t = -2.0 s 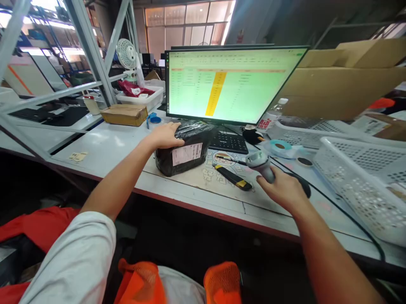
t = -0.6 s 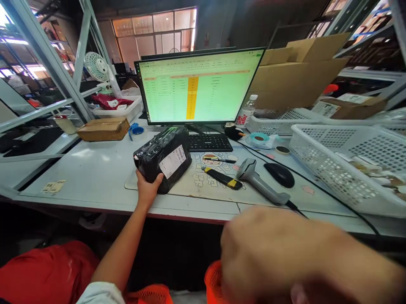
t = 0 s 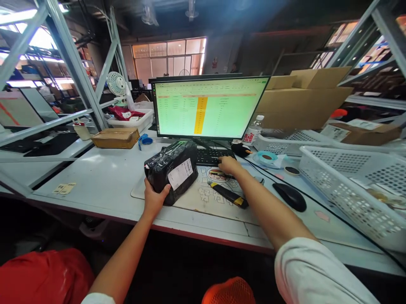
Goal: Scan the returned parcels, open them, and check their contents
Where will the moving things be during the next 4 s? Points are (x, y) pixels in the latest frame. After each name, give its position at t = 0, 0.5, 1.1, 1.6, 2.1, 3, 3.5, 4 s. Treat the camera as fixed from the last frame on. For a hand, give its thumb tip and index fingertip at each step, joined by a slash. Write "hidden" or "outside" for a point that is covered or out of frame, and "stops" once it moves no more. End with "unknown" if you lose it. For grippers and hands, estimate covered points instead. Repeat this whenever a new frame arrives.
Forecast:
black plastic mailer bag: (172, 170) (170, 186) (162, 191) (164, 194) (165, 191) (165, 194) (162, 194) (157, 210)
black and yellow utility knife: (228, 195) (224, 192) (184, 155) (147, 177) (234, 199) hidden hidden hidden
brown cardboard box with white lettering: hidden hidden hidden hidden hidden hidden (165, 192) (162, 210)
left hand: (168, 184)/(154, 175) (137, 195)/(141, 176) (151, 213)/(136, 187) (148, 210)/(137, 184) (146, 209)/(139, 187) (157, 189)/(160, 192) (164, 205)/(154, 209) (137, 260)/(134, 276)
right hand: (214, 165)/(218, 161) (230, 201)/(224, 188) (183, 160)/(179, 149) (154, 179)/(146, 175) (231, 198)/(227, 191) (165, 179)/(157, 170) (156, 171)/(156, 167) (154, 179)/(157, 177)

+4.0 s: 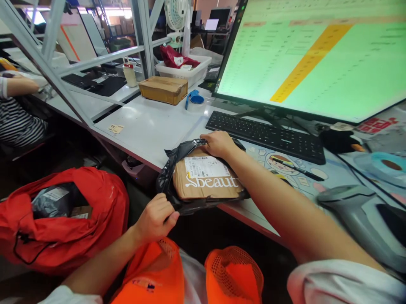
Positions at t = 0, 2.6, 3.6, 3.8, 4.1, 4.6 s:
black and yellow utility knife: hidden (357, 302) (294, 254) (267, 228) (274, 257) (328, 181)
brown cardboard box with white lettering: (206, 177) (199, 160) (217, 171) (218, 168) (210, 152) (203, 160)
left hand: (177, 210)/(172, 221) (164, 210)/(135, 162) (204, 192)/(238, 162) (202, 189)/(233, 163) (188, 177)/(187, 141) (180, 178)/(175, 151)

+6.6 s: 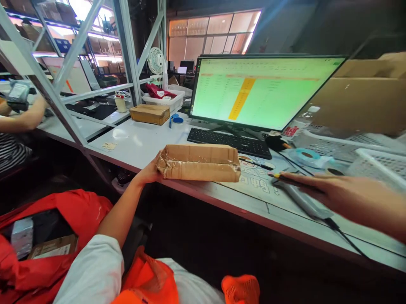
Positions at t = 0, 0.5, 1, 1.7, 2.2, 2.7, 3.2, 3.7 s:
black and yellow utility knife: (295, 182) (255, 173) (255, 173) (255, 173) (255, 173) (255, 173) (255, 173) hidden
brown cardboard box with white lettering: (199, 163) (199, 156) (203, 153) (202, 151) (204, 150) (203, 154) (205, 151) (208, 147)
left hand: (173, 172)/(172, 151) (175, 165)/(175, 154) (194, 160)/(196, 155) (188, 169)/(194, 167) (205, 160)/(200, 154) (175, 151)/(181, 141) (188, 149)/(191, 140) (192, 149)/(198, 137)
right hand: (293, 181)/(281, 172) (232, 148)/(225, 136) (214, 143)/(208, 134) (215, 125)/(217, 130) (211, 124)/(212, 134) (212, 129)/(211, 139) (214, 123)/(211, 133) (217, 167)/(210, 164)

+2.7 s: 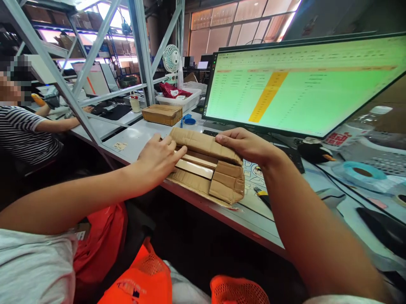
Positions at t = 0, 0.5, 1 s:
brown cardboard box with white lettering: (204, 167) (208, 163) (212, 160)
left hand: (174, 161)/(181, 150) (189, 159)/(195, 149) (195, 158)/(203, 145)
right hand: (214, 140)/(215, 150) (218, 133)/(217, 143) (215, 187)/(211, 180)

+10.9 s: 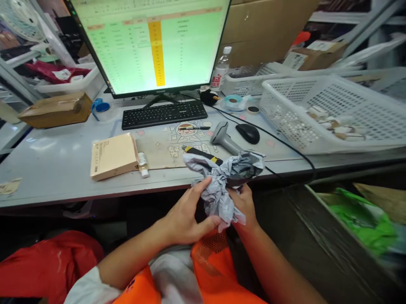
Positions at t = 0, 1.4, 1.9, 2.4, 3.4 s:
small white bottle: (143, 165) (143, 165) (143, 165) (145, 165) (165, 136)
flat beige product box: (114, 155) (114, 155) (114, 155) (114, 155) (108, 141)
left hand: (219, 221)/(211, 178) outside/(208, 235) unknown

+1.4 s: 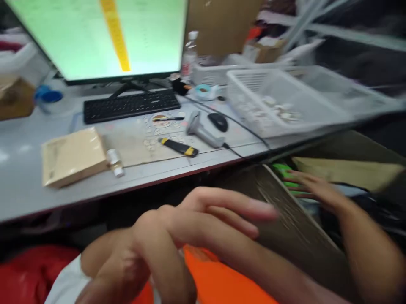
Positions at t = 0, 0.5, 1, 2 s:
small white bottle: (115, 162) (115, 162) (118, 164) (137, 130)
flat beige product box: (74, 155) (74, 155) (74, 155) (65, 141)

